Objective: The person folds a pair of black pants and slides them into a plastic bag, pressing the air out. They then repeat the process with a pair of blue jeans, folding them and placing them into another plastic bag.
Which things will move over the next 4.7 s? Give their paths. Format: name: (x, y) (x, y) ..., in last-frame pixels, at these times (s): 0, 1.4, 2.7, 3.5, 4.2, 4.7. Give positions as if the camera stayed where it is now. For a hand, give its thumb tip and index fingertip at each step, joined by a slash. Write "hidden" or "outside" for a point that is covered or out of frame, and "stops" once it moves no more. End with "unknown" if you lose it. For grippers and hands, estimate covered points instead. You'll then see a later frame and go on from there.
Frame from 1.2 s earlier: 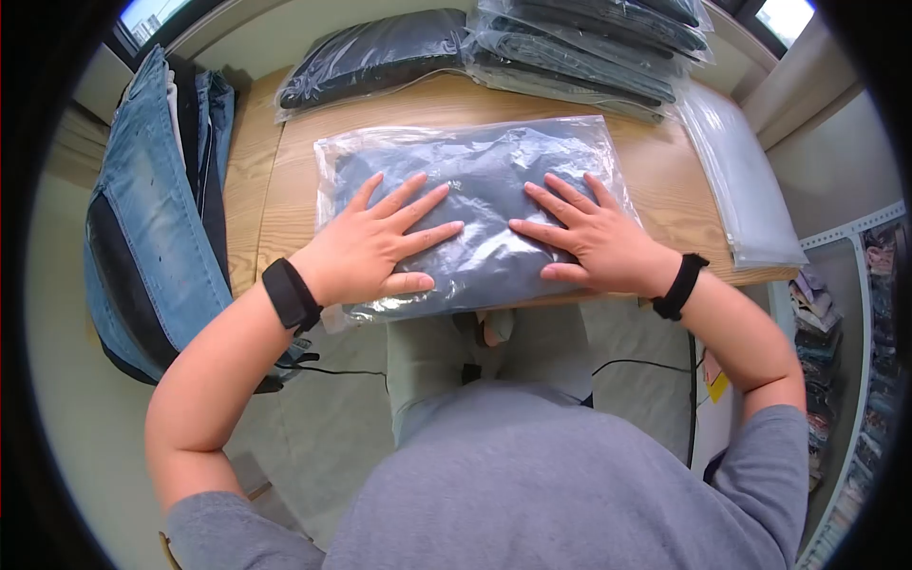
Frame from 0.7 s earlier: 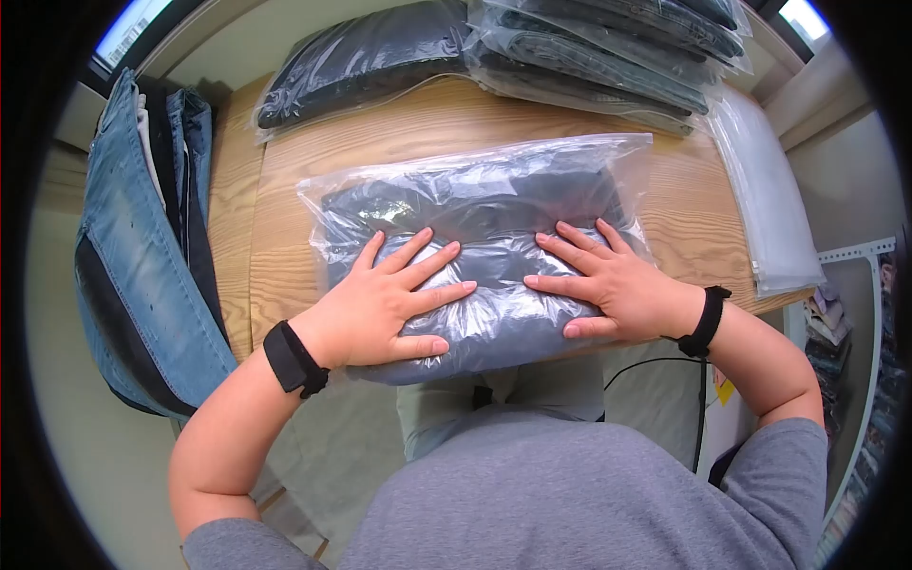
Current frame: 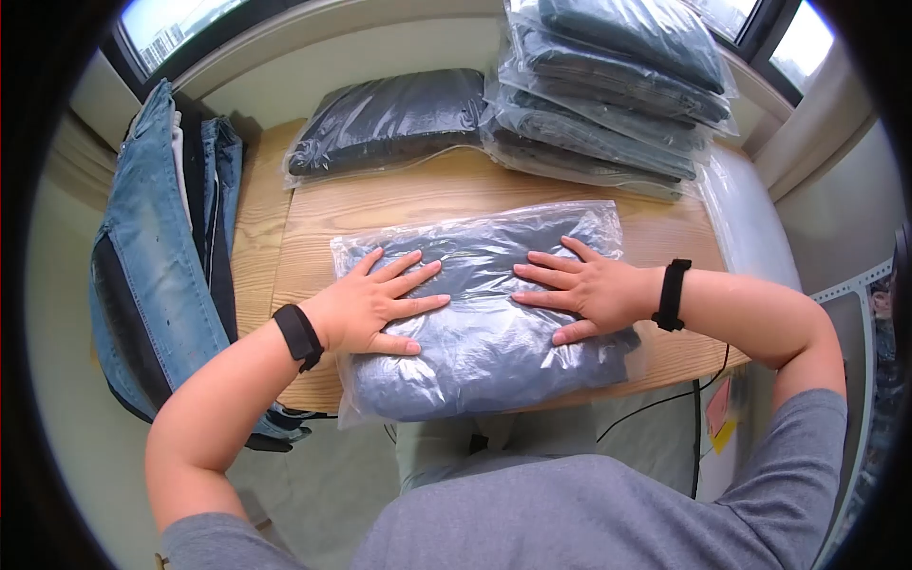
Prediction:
dark folded pants in clear plastic bag: (484, 311) (475, 312) (487, 318) (520, 353) (466, 255) (480, 311)
left hand: (418, 357)/(444, 301) (338, 231)/(344, 239) (315, 310)/(311, 270) (350, 409)/(363, 368) (330, 348)/(321, 303) (339, 329)/(342, 329)
right hand: (557, 344)/(517, 299) (340, 232)/(342, 228) (623, 319)/(612, 288) (633, 403)/(668, 328) (603, 287)/(597, 273) (615, 289)/(603, 311)

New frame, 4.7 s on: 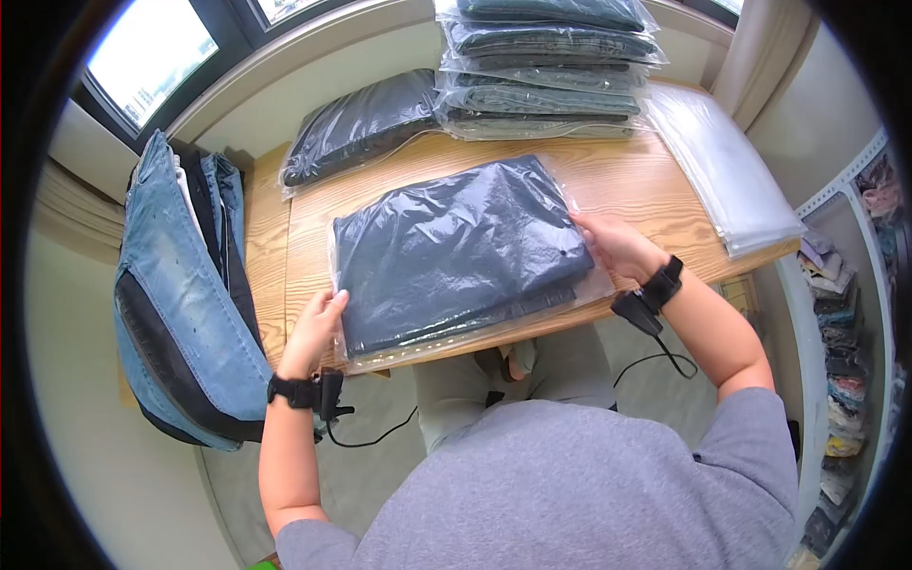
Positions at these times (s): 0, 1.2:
dark folded pants in clear plastic bag: (459, 256) (309, 101)
left hand: (342, 293)/(346, 298) (217, 161)/(214, 154)
right hand: (572, 212)/(569, 236) (399, 79)/(400, 65)

